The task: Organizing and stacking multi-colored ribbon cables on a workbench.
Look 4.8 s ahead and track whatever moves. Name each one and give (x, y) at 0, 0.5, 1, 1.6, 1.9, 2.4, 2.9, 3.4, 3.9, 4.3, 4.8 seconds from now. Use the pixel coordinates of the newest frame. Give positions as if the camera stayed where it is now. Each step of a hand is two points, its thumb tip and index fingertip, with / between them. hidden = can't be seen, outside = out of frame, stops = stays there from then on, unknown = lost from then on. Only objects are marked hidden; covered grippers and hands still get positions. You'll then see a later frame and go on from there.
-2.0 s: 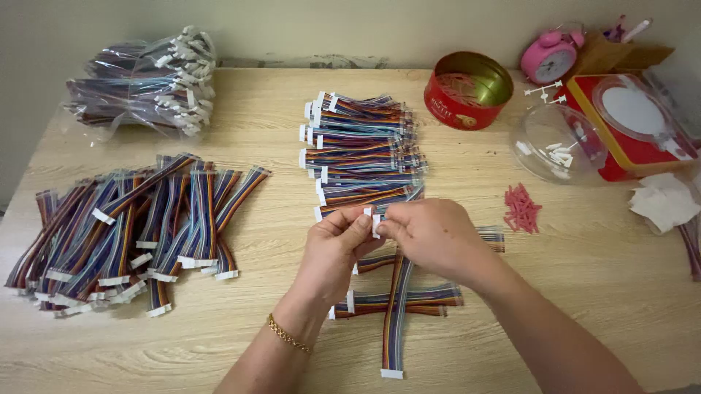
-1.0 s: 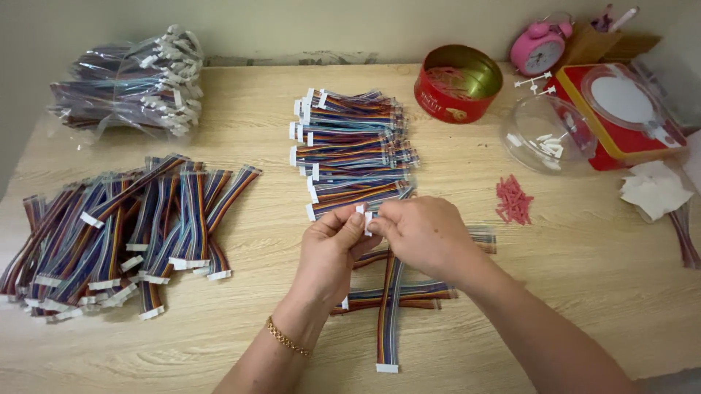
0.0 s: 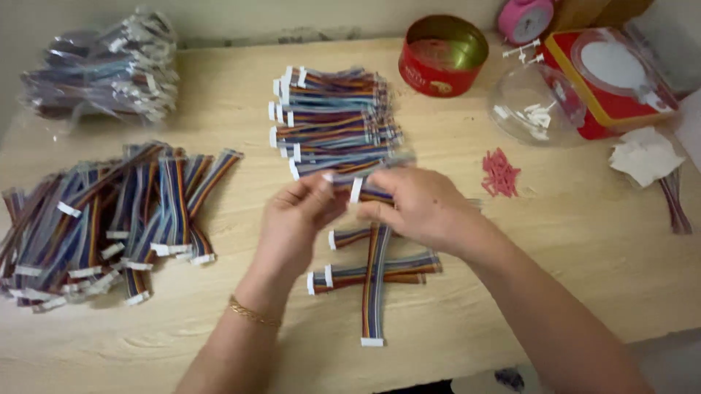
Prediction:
rainbow ribbon cable with white connector: (416, 200) (445, 233) (460, 280) (472, 247) (477, 253) (493, 240) (473, 248) (453, 240) (459, 231) (467, 242) (550, 205)
rainbow ribbon cable with white connector: (370, 173) (358, 195) (378, 224) (370, 222) (370, 222) (370, 222) (370, 222) (370, 222) (364, 234) stops
rainbow ribbon cable with white connector: (373, 279) (368, 282) (360, 306) (372, 323) stops
rainbow ribbon cable with white connector: (378, 233) (378, 233) (378, 233) (389, 239) (391, 258) (385, 251) (379, 261) (369, 252) (360, 260) stops
rainbow ribbon cable with white connector: (383, 267) (383, 267) (383, 267) (383, 267) (383, 267) (383, 267) (377, 271) (370, 269) (369, 279) stops
left hand: (324, 181)/(334, 180) (315, 211)/(318, 209) (322, 232)/(329, 227) (318, 232)/(325, 217) (348, 266)/(346, 258) (332, 259)/(329, 253) (343, 281)/(338, 258) (320, 298)/(309, 244) (318, 254)/(316, 248) (323, 239)/(311, 199) (301, 199)/(301, 186)
right hand: (363, 213)/(375, 197) (414, 247)/(409, 242) (416, 304)/(419, 279) (429, 250)/(426, 228) (426, 264)/(424, 233) (450, 254)/(434, 247) (428, 255)/(421, 234) (423, 233)/(414, 205) (424, 226)/(409, 218) (436, 245)/(415, 216) (512, 200)/(520, 192)

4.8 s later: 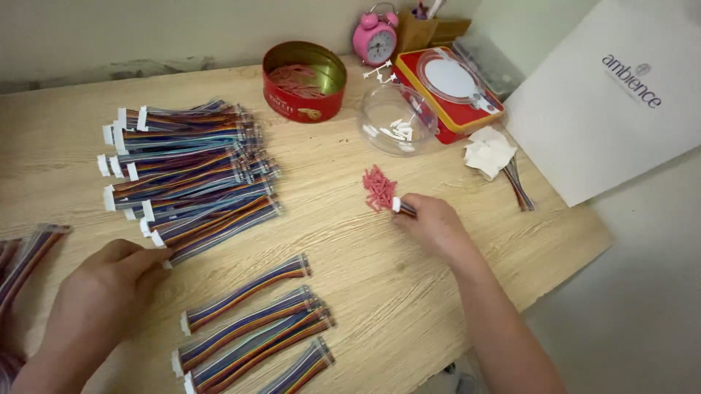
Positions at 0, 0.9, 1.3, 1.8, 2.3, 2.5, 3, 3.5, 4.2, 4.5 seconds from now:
rainbow ribbon cable with white connector: (427, 217) (389, 232) (325, 278) (280, 292) (265, 292) (273, 294) (288, 285) (287, 290) (275, 300) (277, 299)
rainbow ribbon cable with white connector: (225, 234) (204, 249) (236, 247) (256, 267) (249, 283) (249, 280) (256, 274) (259, 275) (239, 288) (242, 288)
left hand: (168, 271)/(167, 255) (144, 277)/(154, 260) (184, 276)/(190, 257) (195, 289)/(205, 267) (211, 296)/(203, 272) (207, 295)/(196, 269) (201, 295)/(202, 270) (213, 301)/(204, 271) (203, 306)/(181, 286) (200, 304)/(182, 285)
right hand: (396, 219)/(402, 209) (351, 215)/(355, 218) (277, 276)/(259, 244) (237, 310)/(201, 272) (225, 316)/(189, 276) (216, 325)/(191, 288) (245, 314)/(198, 289) (239, 321)/(196, 298) (239, 323)/(189, 305) (238, 325)/(189, 300)

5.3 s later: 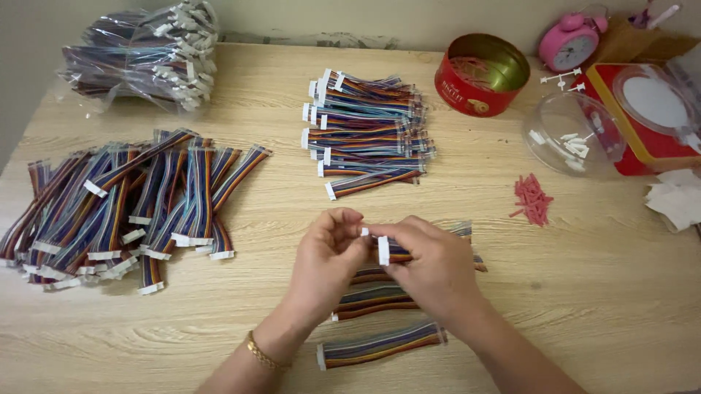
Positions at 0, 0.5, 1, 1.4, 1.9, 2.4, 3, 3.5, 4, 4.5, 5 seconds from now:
rainbow ribbon cable with white connector: (434, 256) (447, 250) (441, 244) (446, 242) (444, 247) (449, 249) (443, 250) (444, 247) (531, 238) (562, 238) (555, 232)
rainbow ribbon cable with white connector: (417, 234) (412, 236) (412, 228) (413, 227) (408, 225) (409, 227) (398, 233) (395, 229) (396, 246) stops
left hand: (363, 238)/(357, 219) (357, 230)/(368, 227) (355, 228)/(365, 223) (359, 230)/(369, 223) (360, 232)/(369, 225) (369, 243)/(378, 237) (362, 234)/(372, 230) (362, 229)/(372, 224) (331, 209)/(325, 188) (328, 198)/(316, 182) (324, 187)/(323, 172)
right hand: (381, 267)/(372, 228) (378, 262)/(386, 210) (385, 261)/(391, 232) (386, 241)/(409, 243) (383, 238)/(401, 242) (385, 246)/(401, 251) (384, 242)/(397, 246) (383, 239)/(398, 245) (477, 240)/(493, 228) (524, 222)/(516, 204) (524, 219)/(524, 204)

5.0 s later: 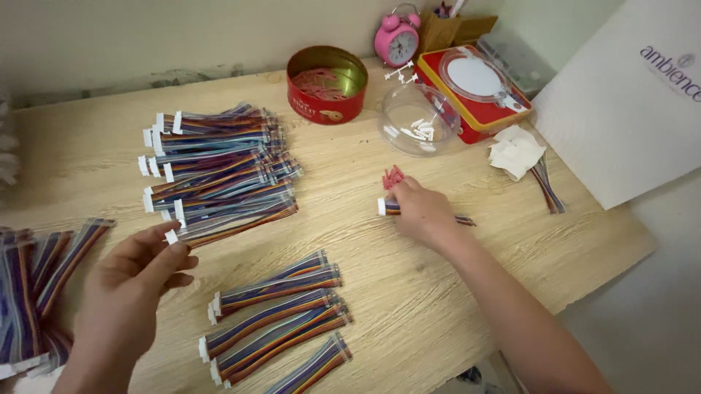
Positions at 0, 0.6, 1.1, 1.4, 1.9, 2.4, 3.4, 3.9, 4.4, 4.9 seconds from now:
rainbow ribbon cable with white connector: (426, 212) (384, 239) (287, 268) (284, 275) (285, 274) (284, 272) (296, 273) (288, 280) (299, 279) (282, 296)
rainbow ribbon cable with white connector: (234, 224) (267, 241) (258, 251) (242, 268) (238, 274) (240, 278) (284, 242) (279, 252) (290, 244) (278, 261)
left hand: (180, 249)/(179, 231) (204, 263)/(213, 245) (217, 267)/(225, 251) (219, 270)/(228, 261) (211, 270)/(232, 276) (215, 269)/(233, 280) (230, 279)/(219, 253) (225, 279)/(208, 256) (228, 283)/(216, 256) (225, 288)/(200, 268)
right hand: (399, 209)/(395, 196) (339, 228)/(332, 231) (234, 264)/(233, 265) (254, 275)/(217, 261) (248, 291)/(216, 268) (237, 297)/(218, 269) (256, 301)/(213, 271) (250, 306)/(212, 271) (257, 303)/(217, 273) (245, 309)/(213, 285)

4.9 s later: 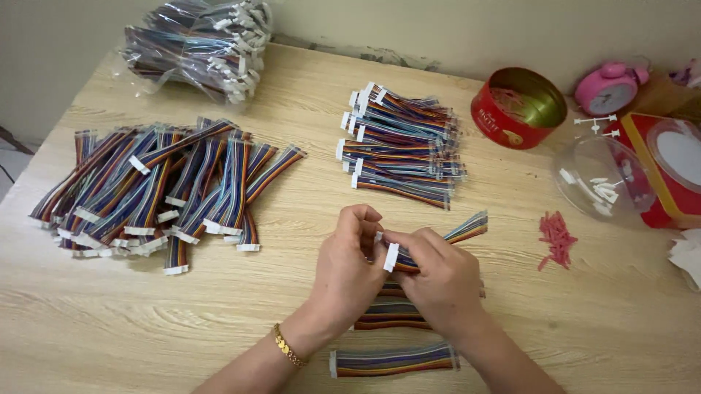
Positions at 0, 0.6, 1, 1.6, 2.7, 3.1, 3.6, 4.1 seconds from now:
rainbow ribbon cable with white connector: (436, 271) (438, 272) (443, 266) (448, 264) (470, 262) (464, 263) (463, 266) (470, 276)
left hand: (381, 241)/(373, 214) (385, 239)/(372, 219) (382, 238)/(374, 215) (385, 238)/(395, 233) (385, 246)/(395, 240) (387, 243)/(395, 240) (376, 234)/(386, 231) (389, 249)/(396, 246)
right hand: (392, 267)/(388, 233) (395, 267)/(387, 229) (398, 266)/(394, 230) (396, 263)/(395, 228) (404, 257)/(421, 257) (404, 252)/(417, 255) (403, 256)/(422, 260) (405, 262)/(420, 267)

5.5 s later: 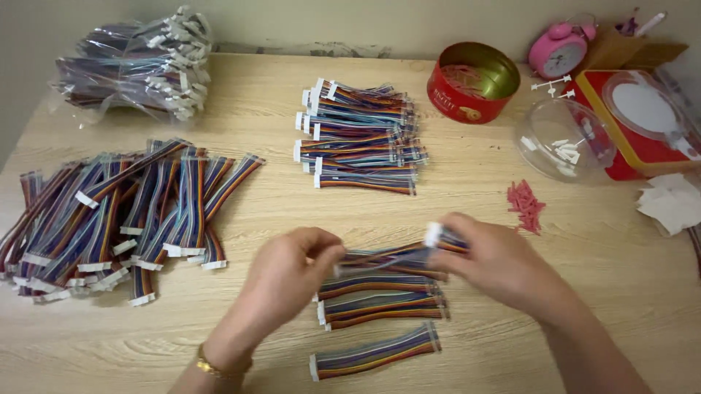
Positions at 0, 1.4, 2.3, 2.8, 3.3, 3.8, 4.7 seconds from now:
rainbow ribbon cable with white connector: (482, 252) (458, 275) (533, 238) (548, 240) (508, 271) (458, 243) (471, 242)
rainbow ribbon cable with white connector: (383, 260) (368, 252) stops
rainbow ribbon cable with white connector: hidden (351, 170) (351, 170) (349, 172) (357, 173) (357, 184) (380, 209)
left hand: (343, 252)/(342, 241) (301, 284)/(304, 268) (300, 177)/(292, 162) (308, 170)/(303, 161) (297, 182)/(306, 185) (310, 206)/(321, 199) (319, 210)/(324, 212)
right hand: (425, 261)/(433, 252) (420, 272)/(403, 249) (500, 237)/(505, 225) (516, 223)/(523, 213) (480, 235)/(469, 228) (433, 210)/(435, 173) (438, 215)/(433, 213)

